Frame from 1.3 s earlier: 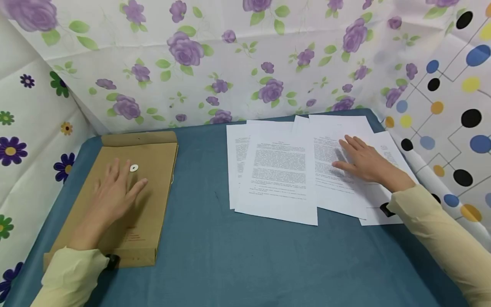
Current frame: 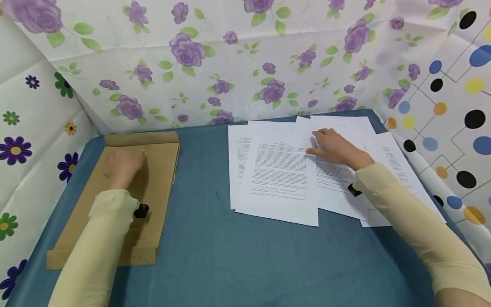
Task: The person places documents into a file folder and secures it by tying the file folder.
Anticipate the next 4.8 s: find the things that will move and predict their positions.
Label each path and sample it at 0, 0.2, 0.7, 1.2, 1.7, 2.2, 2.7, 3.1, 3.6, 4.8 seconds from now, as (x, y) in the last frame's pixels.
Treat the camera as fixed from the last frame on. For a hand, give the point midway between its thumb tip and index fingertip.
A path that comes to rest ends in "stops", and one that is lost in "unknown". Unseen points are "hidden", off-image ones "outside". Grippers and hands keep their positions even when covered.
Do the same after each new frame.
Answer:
brown paper file folder: (123, 198) (123, 198) (123, 198) (122, 198) (121, 197) (118, 198) (122, 198) (126, 199) (126, 199) (146, 184)
left hand: (136, 156) (134, 153) (134, 144) (142, 148) (142, 151) (146, 146) (163, 151) (172, 157) (173, 156) (194, 165)

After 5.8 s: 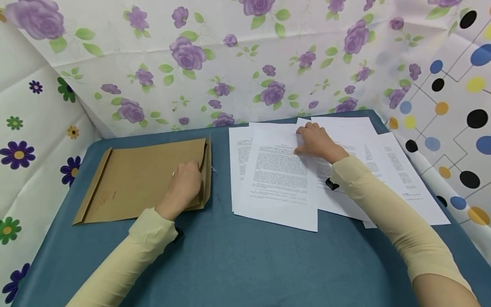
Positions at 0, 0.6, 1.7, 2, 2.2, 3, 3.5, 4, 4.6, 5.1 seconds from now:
white printed sheet: (280, 175) (282, 175) (265, 117) (256, 114) (256, 111) (254, 124) (249, 151) (246, 158) (241, 155) (241, 155)
left hand: (195, 172) (194, 173) (196, 173) (195, 173) (196, 174) (198, 175) (195, 174) (196, 169) (194, 166) (202, 161)
right hand: (292, 143) (306, 136) (306, 108) (297, 111) (299, 109) (290, 121) (281, 141) (270, 154) (262, 156) (263, 158)

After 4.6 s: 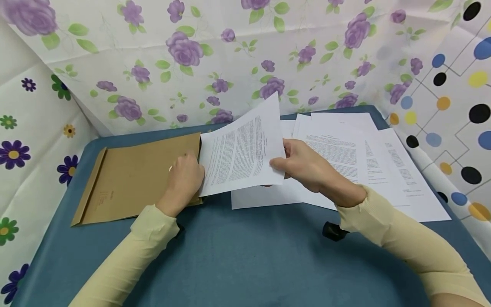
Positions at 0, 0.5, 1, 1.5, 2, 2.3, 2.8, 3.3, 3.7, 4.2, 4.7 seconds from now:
brown paper file folder: (145, 180) (145, 179) (147, 179) (148, 181) (155, 181) (155, 182) (156, 183) stops
white printed sheet: (240, 153) (240, 153) (234, 152) (232, 154) (225, 157) (223, 158) (218, 163) (220, 168) (221, 167) (221, 171) (221, 172)
left hand: (193, 164) (201, 159) (200, 162) (198, 166) (207, 161) (201, 163) (203, 169) stops
right hand: (261, 154) (262, 156) (253, 158) (248, 160) (226, 159) (235, 153) (222, 159) (224, 173) (224, 172) (223, 167) (220, 164)

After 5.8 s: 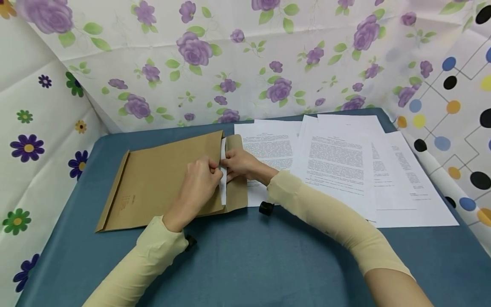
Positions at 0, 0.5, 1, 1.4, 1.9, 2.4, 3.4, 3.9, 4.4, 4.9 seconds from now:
white printed sheet: (223, 173) (222, 175) (222, 171) (221, 162) hidden hidden hidden hidden hidden hidden
right hand: (221, 165) (215, 163) (220, 159) (221, 152) (252, 147) (292, 143) (338, 135) stops

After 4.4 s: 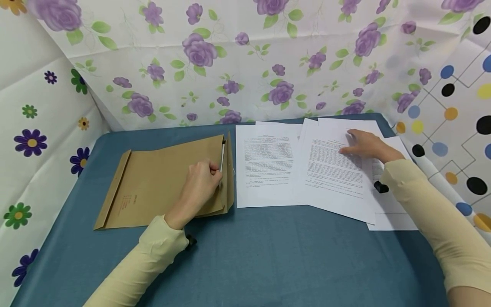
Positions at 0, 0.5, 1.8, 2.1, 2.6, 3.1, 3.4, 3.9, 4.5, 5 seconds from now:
white printed sheet: (337, 170) (337, 170) (339, 161) (341, 148) (339, 115) (322, 93) (304, 103) (284, 121) (282, 135) (278, 153)
right hand: (339, 142) (338, 141) (355, 128) (367, 123) (378, 106) (360, 93) (339, 105) (319, 116) (310, 126) (301, 141)

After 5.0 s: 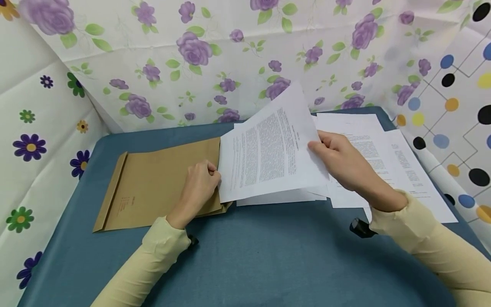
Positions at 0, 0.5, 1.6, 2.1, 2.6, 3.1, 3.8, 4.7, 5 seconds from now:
white printed sheet: (269, 151) (266, 156) (246, 166) (236, 169) (233, 169) (235, 168) (230, 172) (230, 174) (228, 177)
right hand: (297, 138) (294, 148) (270, 163) (249, 167) (244, 169) (247, 163) (234, 170) (226, 178) (230, 176)

